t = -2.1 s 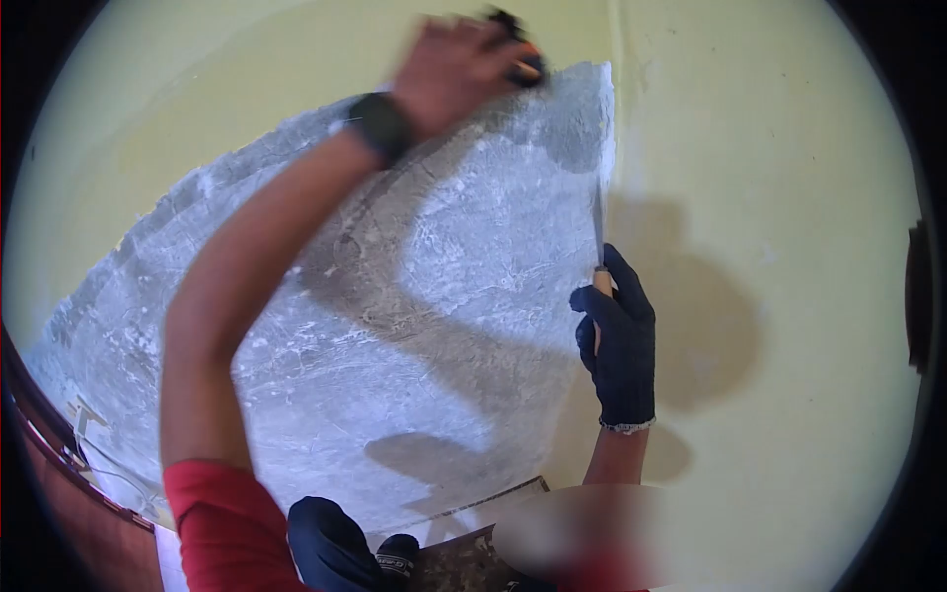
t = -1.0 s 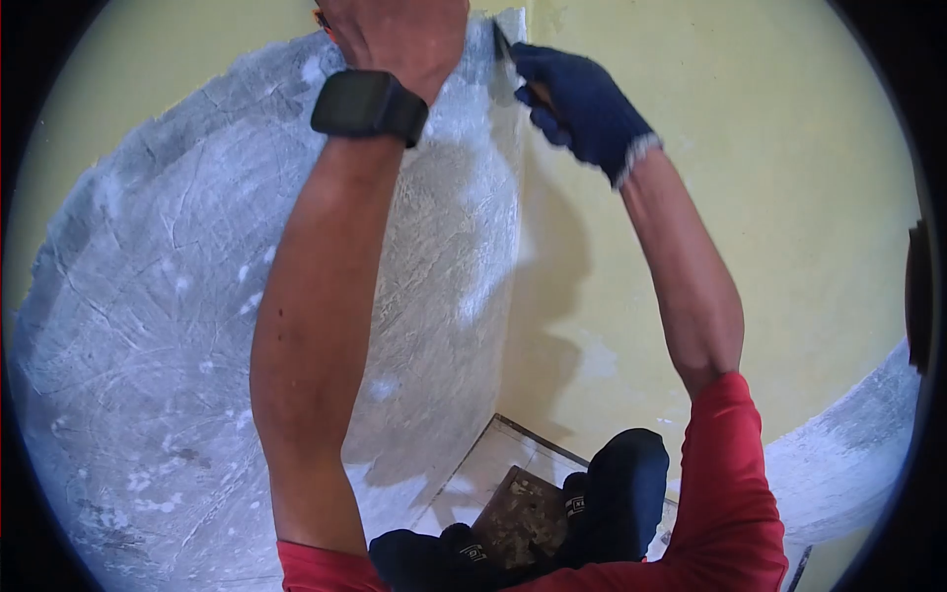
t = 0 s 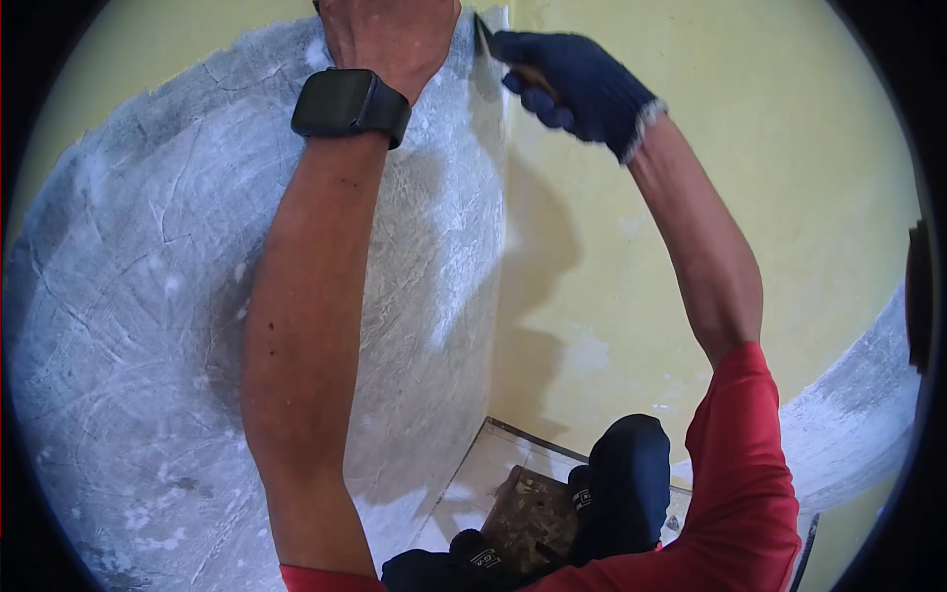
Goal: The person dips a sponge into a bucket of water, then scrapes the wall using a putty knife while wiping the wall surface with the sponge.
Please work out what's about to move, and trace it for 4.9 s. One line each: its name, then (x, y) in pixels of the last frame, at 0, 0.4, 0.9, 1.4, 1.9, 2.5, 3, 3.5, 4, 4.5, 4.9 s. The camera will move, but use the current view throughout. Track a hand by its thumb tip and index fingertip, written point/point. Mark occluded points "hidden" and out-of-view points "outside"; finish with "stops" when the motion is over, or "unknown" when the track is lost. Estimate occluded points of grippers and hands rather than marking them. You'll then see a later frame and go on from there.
putty knife with wooden handle: (496, 49) (505, 45) (502, 46) (513, 36) (510, 38) (515, 30) (507, 46) (512, 42) (525, 29) stops
right hand: (504, 43)/(519, 78) (515, 53)/(527, 75) (508, 38)/(522, 71) (510, 39)/(524, 68) (525, 50)/(532, 74) (517, 41)/(530, 69) (529, 53)/(538, 79) (523, 56)/(535, 78) (525, 36)/(534, 63) (532, 32)/(545, 48) (522, 39)/(540, 60)

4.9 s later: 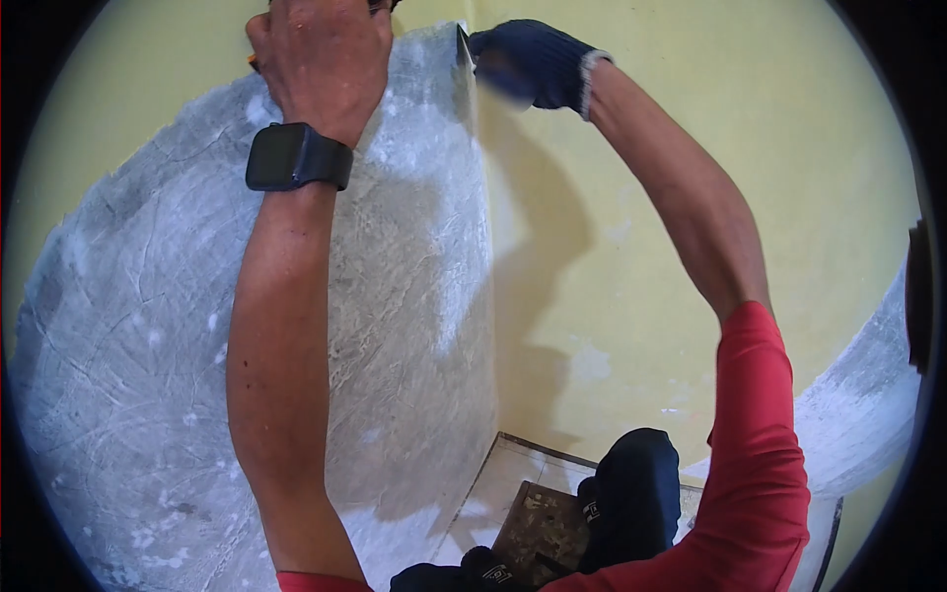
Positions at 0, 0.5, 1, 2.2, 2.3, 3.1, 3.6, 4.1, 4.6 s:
putty knife with wooden handle: (468, 47) (466, 48) (439, 56) (458, 51) (449, 54) (448, 68) (470, 53) (460, 89) (471, 70)
black and orange sponge-like wiping cloth: (253, 61) (254, 62) (361, 4) (251, 65) (261, 56) outside outside (300, 171) (265, 271)
right hand: (471, 56)/(492, 74) (484, 74)/(498, 83) (440, 89)/(455, 101) (457, 65)/(474, 83) (453, 72)/(470, 94) (459, 72)/(466, 96) (475, 61)/(474, 64) (473, 117)/(470, 122) (496, 88)/(483, 70)

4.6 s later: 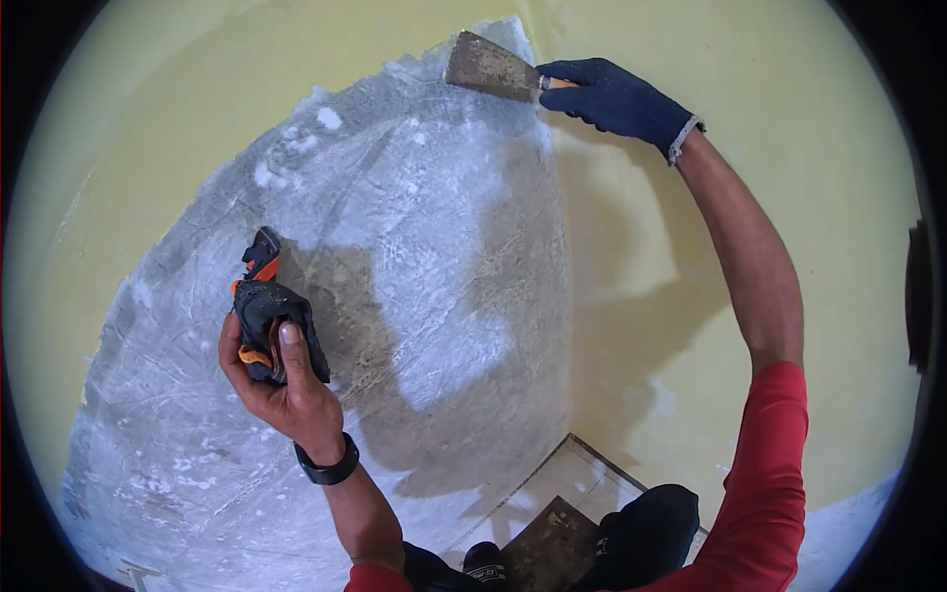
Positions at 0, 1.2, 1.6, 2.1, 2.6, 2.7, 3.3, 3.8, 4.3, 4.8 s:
putty knife with wooden handle: (518, 78) (484, 67) (466, 74) (478, 64) (477, 70) (433, 93) (483, 74) (416, 93) (386, 102) (349, 134)
black and orange sponge-like wiping cloth: (275, 314) (203, 137) (195, 143) (191, 147) (183, 149) (183, 148) (180, 150) (168, 153) (144, 149) (117, 172)
left hand: (273, 328)/(234, 313) (200, 155)/(190, 110) (194, 161)/(180, 117) (192, 165)/(173, 124) (187, 164)/(163, 126) (187, 162)/(165, 124) (184, 165)/(160, 126) (175, 158)/(148, 122) (149, 161)/(126, 126) (122, 177)/(95, 148)
right hand: (545, 100)/(537, 76) (520, 53)/(522, 47) (513, 59)/(490, 46) (511, 59)/(487, 42) (513, 66)/(488, 54) (488, 74)/(462, 60) (512, 68)/(492, 53) (459, 74)/(436, 62) (434, 78)/(412, 68) (412, 97)/(385, 88)

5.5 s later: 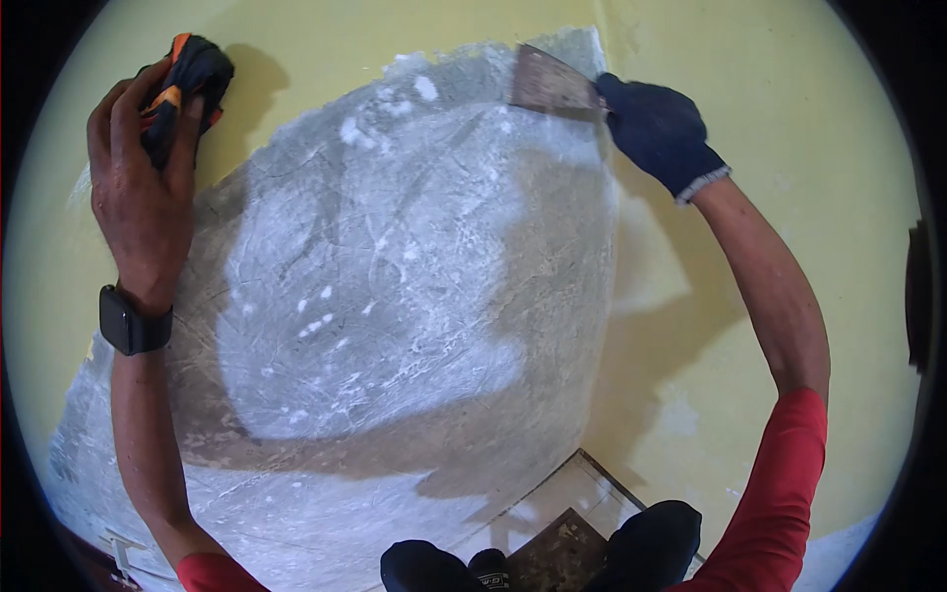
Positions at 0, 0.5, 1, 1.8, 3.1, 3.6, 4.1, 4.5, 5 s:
putty knife with wooden handle: (577, 90) (547, 82) (582, 83) (590, 78) (519, 79) (485, 81) (501, 74) (480, 86) (413, 101)
black and orange sponge-like wiping cloth: (186, 92) (186, 90) (184, 93) (181, 100) (181, 99) (180, 101) (178, 113) (181, 113) (175, 106)
right hand: (614, 109)/(597, 84) (601, 85)/(584, 70) (623, 96)/(610, 80) (630, 88)/(614, 73) (577, 83)/(554, 62) (551, 73)/(522, 58) (563, 63)/(536, 52) (515, 79)/(497, 67) (491, 83)/(467, 73)

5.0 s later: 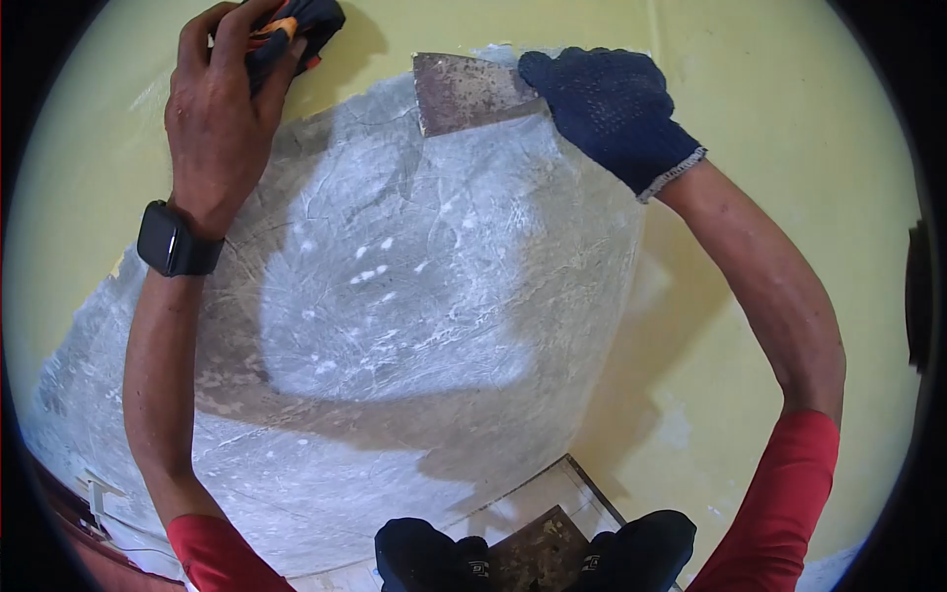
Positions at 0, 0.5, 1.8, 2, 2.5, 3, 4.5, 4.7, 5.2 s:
putty knife with wooden handle: (500, 87) (629, 202) (627, 99) (627, 86) (630, 105) (647, 97) (643, 87) (646, 87) (637, 92)
black and orange sponge-like wiping cloth: (290, 33) (288, 36) (297, 37) (298, 37) (401, 19) (400, 24) stops
right hand: (571, 86)/(551, 73) (623, 244)/(630, 210) (636, 135)/(629, 118) (634, 131)/(629, 113) (638, 136)/(632, 118) (657, 136)/(649, 118) (646, 123)/(642, 112) (647, 114)/(640, 113) (646, 115)/(648, 115)

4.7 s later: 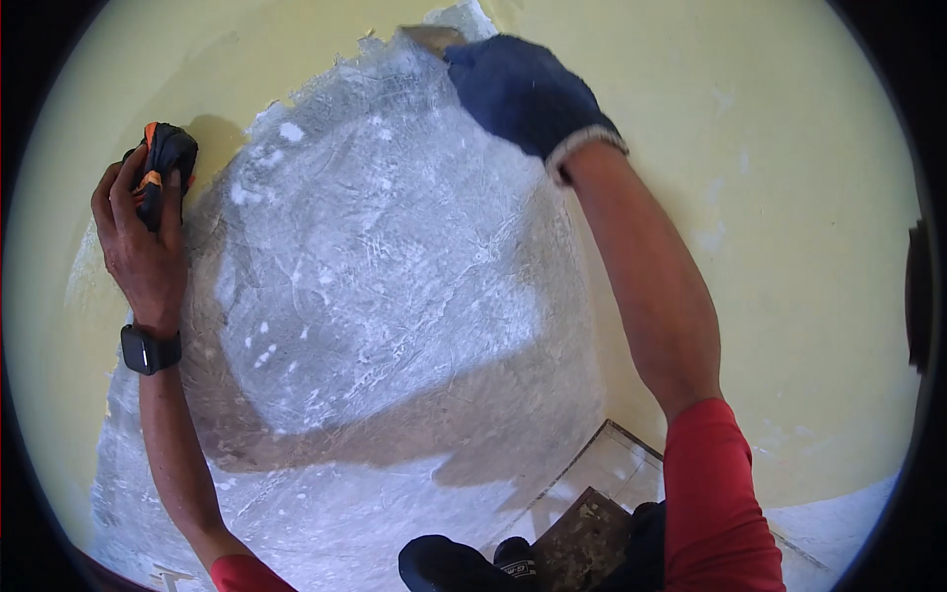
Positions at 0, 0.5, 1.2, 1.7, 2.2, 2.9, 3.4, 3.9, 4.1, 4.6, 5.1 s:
putty knife with wooden handle: (442, 43) (436, 55) (419, 58) (437, 35) (403, 59) (418, 58) (437, 28) (483, 7) (532, 130) (615, 170) (550, 196)
black and orange sponge-like wiping cloth: (163, 170) (165, 171) (166, 168) (167, 119) (165, 139) (277, 347) (220, 141) (211, 151) (217, 132) outside (212, 157)
left hand: (166, 174)/(141, 145) (164, 176)/(139, 147) (163, 177)/(141, 147) (169, 107)/(145, 82) (160, 140)/(131, 142) (285, 344)/(249, 327) (230, 125)/(194, 124) (216, 139)/(184, 143) (231, 146)/(195, 124) (440, 1)/outside (220, 170)/(193, 133)
right hand: (452, 72)/(459, 73) (453, 74)/(468, 70) (428, 81)/(453, 78) (439, 51)/(469, 72) (421, 81)/(447, 91) (423, 64)/(457, 69) (468, 52)/(474, 38) (481, 17)/(498, 30) (539, 136)/(531, 115) (631, 192)/(605, 158) (566, 211)/(541, 197)

